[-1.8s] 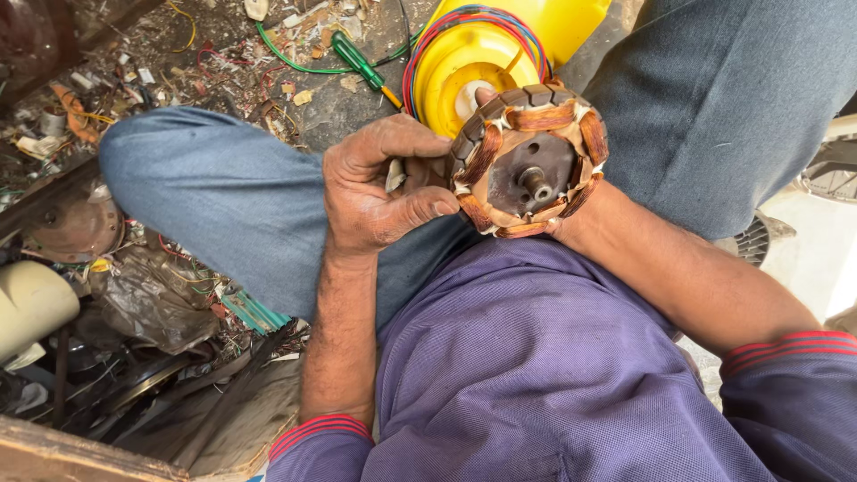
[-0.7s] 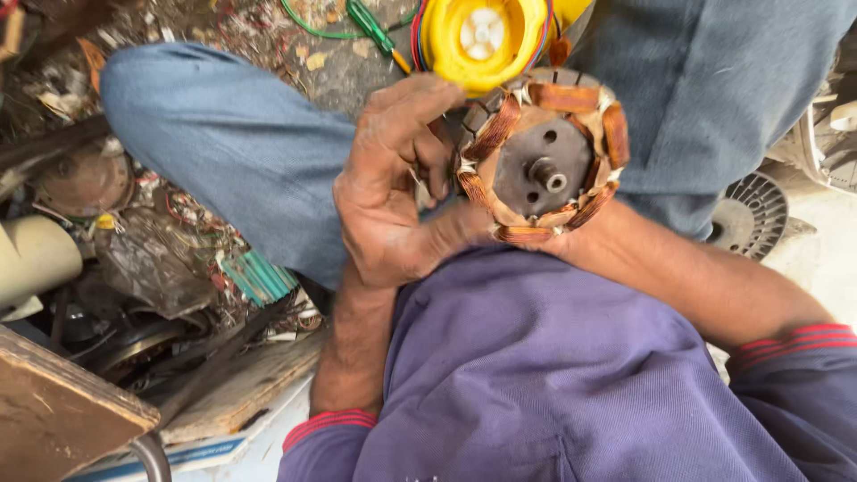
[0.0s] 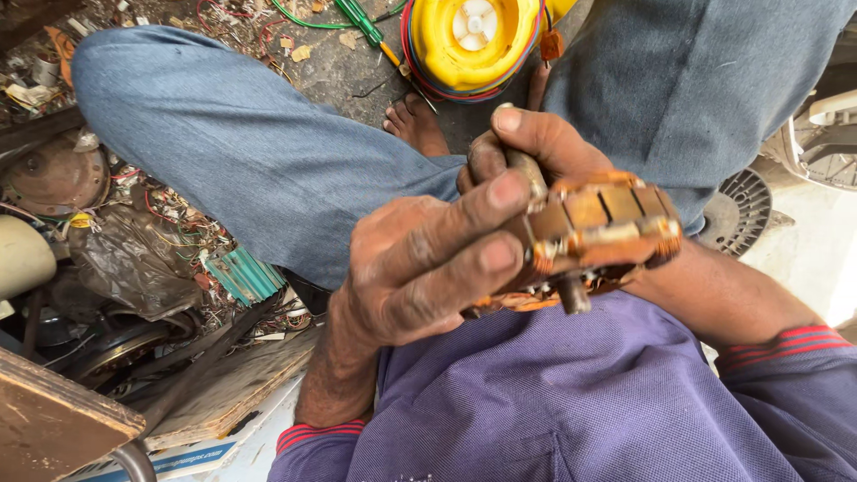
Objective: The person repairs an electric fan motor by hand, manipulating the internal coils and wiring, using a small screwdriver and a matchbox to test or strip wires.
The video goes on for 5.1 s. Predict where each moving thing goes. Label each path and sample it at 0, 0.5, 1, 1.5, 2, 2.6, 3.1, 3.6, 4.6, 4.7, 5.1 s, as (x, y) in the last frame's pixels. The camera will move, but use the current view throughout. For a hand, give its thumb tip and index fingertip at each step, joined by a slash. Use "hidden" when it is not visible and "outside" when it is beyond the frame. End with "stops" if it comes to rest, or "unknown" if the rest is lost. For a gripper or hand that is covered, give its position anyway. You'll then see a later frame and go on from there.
fan motor stator with copper coils: (569, 241) (527, 209) (453, 193) (454, 216) (446, 195) (474, 30) outside (470, 8) (466, 30) (466, 27) (474, 25)
small matchbox: (427, 220) (435, 246) hidden hidden hidden hidden (397, 74) (397, 86) hidden hidden hidden
left hand: (504, 261)/(505, 241) (514, 255)/(430, 150) (439, 310)/(439, 94) (456, 333)/(418, 112) (445, 312)/(407, 93) (471, 116)/outside (436, 53)/(428, 25) (440, 59)/(428, 21) (470, 112)/(468, 79) (478, 107)/(484, 77) (487, 101)/(478, 74)
right hand: (509, 109)/(513, 177) (571, 73)/(534, 137) (525, 202)/(526, 147) (509, 289)/(491, 252) (500, 253)/(484, 228) (496, 14)/outside (471, 24)/outside (506, 57)/(496, 31) (499, 70)/(506, 49) (501, 67)/(500, 42) (500, 79)/(496, 48)

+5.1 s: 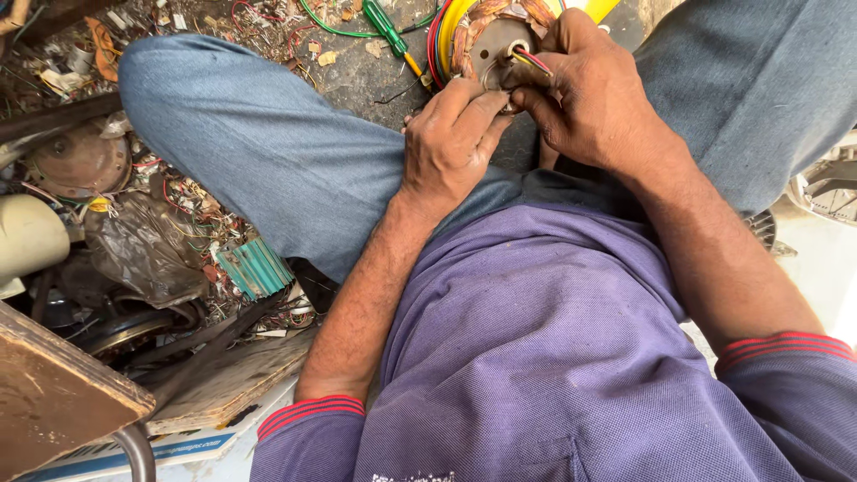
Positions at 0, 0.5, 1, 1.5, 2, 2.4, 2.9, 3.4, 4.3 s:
left hand: (510, 119)/(503, 94) (498, 111)/(502, 97) (495, 96)/(489, 74) (494, 94)/(491, 71) (500, 92)/(492, 77) (490, 96)/(502, 78) (505, 107)/(512, 88) (489, 110)/(500, 97) (496, 112)/(495, 111)
right hand: (523, 100)/(520, 71) (528, 78)/(527, 61) (526, 79)/(525, 63) (531, 87)/(529, 61) (516, 93)/(521, 66) (528, 94)/(528, 70) (523, 91)/(522, 62) (525, 92)/(522, 69) (545, 95)/(539, 58)

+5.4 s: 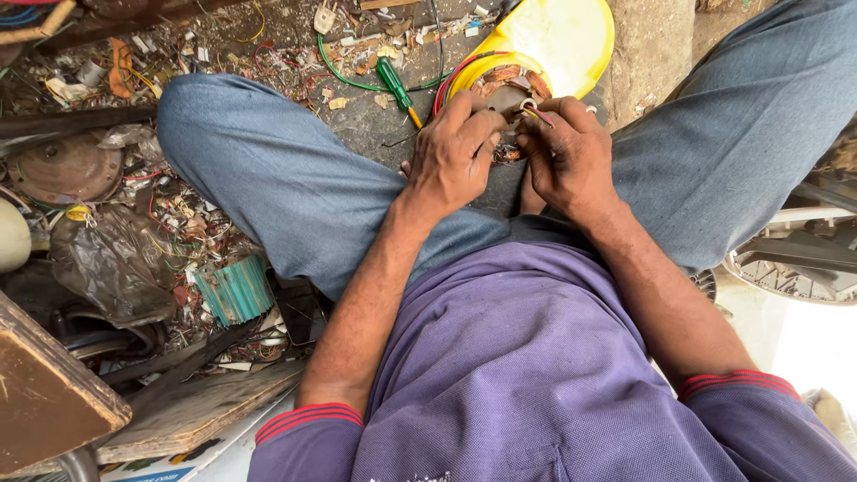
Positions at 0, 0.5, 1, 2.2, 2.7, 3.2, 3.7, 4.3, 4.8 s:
small matchbox: hidden hidden hidden hidden (473, 158) hidden hidden hidden (422, 136)
left hand: (495, 138)/(499, 122) (513, 148)/(510, 127) (502, 151)/(499, 134) (533, 167)/(529, 157) (512, 151)/(505, 146) (515, 182)/(507, 166) (539, 134)/(534, 117) (547, 134)/(546, 120) (438, 132)/(433, 129)
right hand: (524, 140)/(523, 120) (522, 146)/(524, 123) (526, 150)/(531, 127) (535, 132)/(545, 111) (558, 119)/(563, 111) (536, 174)/(541, 159) (542, 136)/(548, 112) (545, 131)/(550, 114) (534, 134)/(544, 113)

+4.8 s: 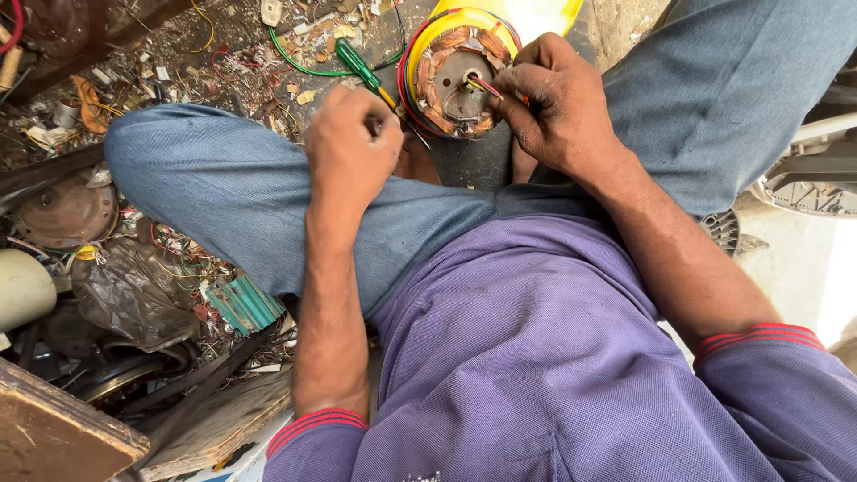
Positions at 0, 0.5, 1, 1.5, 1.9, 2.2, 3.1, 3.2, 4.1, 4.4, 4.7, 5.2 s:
fan motor stator with copper coils: (465, 83) (465, 83) (465, 83) (460, 88) (461, 85) (463, 83) (446, 98) stops
left hand: (389, 118)/(384, 116) (394, 116)/(379, 102) (402, 130)/(390, 98) (452, 129)/(453, 111) (452, 130)/(445, 112) (444, 122)/(443, 105) (440, 148)/(442, 124) (446, 140)/(444, 119) (420, 129)/(436, 104) (431, 128)/(436, 111) (429, 122)/(437, 104) (448, 144)/(446, 124)
right hand: (494, 103)/(499, 79) (558, 48)/(565, 39) (479, 193)/(472, 156) (482, 137)/(480, 108) (476, 126)/(472, 90) (477, 130)/(473, 91) (463, 130)/(462, 121) (463, 129)/(462, 116) (456, 142)/(457, 126) (455, 143)/(457, 126) (455, 143)/(456, 125) (455, 141)/(457, 115)

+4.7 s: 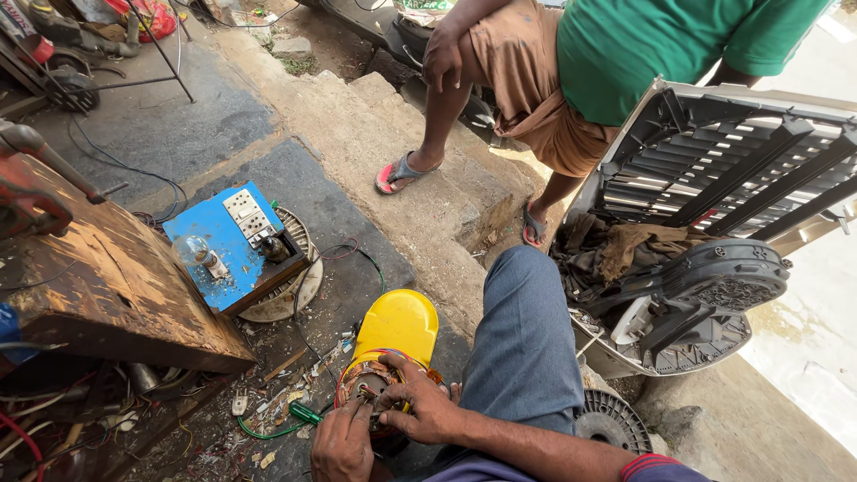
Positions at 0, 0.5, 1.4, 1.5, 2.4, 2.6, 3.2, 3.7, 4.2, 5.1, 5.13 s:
fan motor stator with copper coils: (371, 392) (370, 394) (380, 392) (377, 390) (380, 392) (375, 389) (381, 386) (377, 373) (366, 367) stops
left hand: (364, 419)/(365, 405) (378, 427)/(373, 414) (367, 422)/(371, 406) (366, 418)/(364, 401) (372, 429)/(377, 429) (373, 431)/(375, 428) (381, 418)/(379, 423) (370, 379)/(361, 369) (339, 391)/(337, 378) (353, 394)/(349, 385) (352, 393)/(348, 385)
right hand: (384, 424)/(381, 412) (384, 423)/(379, 405) (394, 415)/(385, 400) (396, 419)/(387, 404) (397, 418)/(387, 402) (396, 417)/(386, 399) (401, 408)/(387, 392) (394, 395)/(382, 379) (378, 402)/(369, 373) (386, 382)/(383, 371) (387, 382)/(383, 371)

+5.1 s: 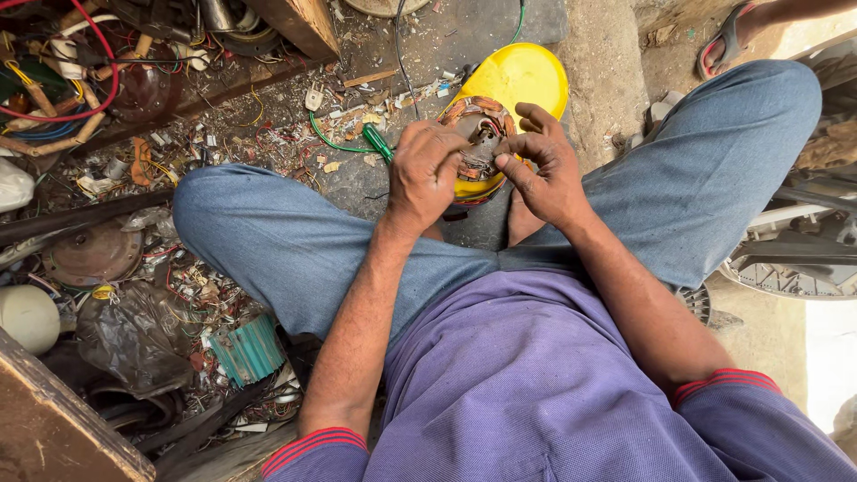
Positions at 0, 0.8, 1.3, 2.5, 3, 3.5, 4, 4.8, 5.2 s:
fan motor stator with copper coils: (477, 137) (487, 126) (465, 130) (461, 152) (456, 153) (466, 155) (459, 149) (477, 149) (479, 139)
left hand: (460, 156)/(463, 145) (507, 151)/(492, 136) (478, 153)/(474, 138) (385, 187)/(381, 180) (392, 189)/(386, 173) (387, 165)/(377, 148) (439, 183)/(449, 157) (460, 174)/(460, 152) (489, 174)/(480, 156)
right hand: (498, 165)/(499, 150) (544, 133)/(545, 126) (493, 161)/(497, 135) (471, 175)/(478, 159) (458, 159)/(457, 134) (489, 151)/(496, 125) (502, 155)/(505, 140) (538, 154)/(537, 137) (509, 162)/(507, 138)

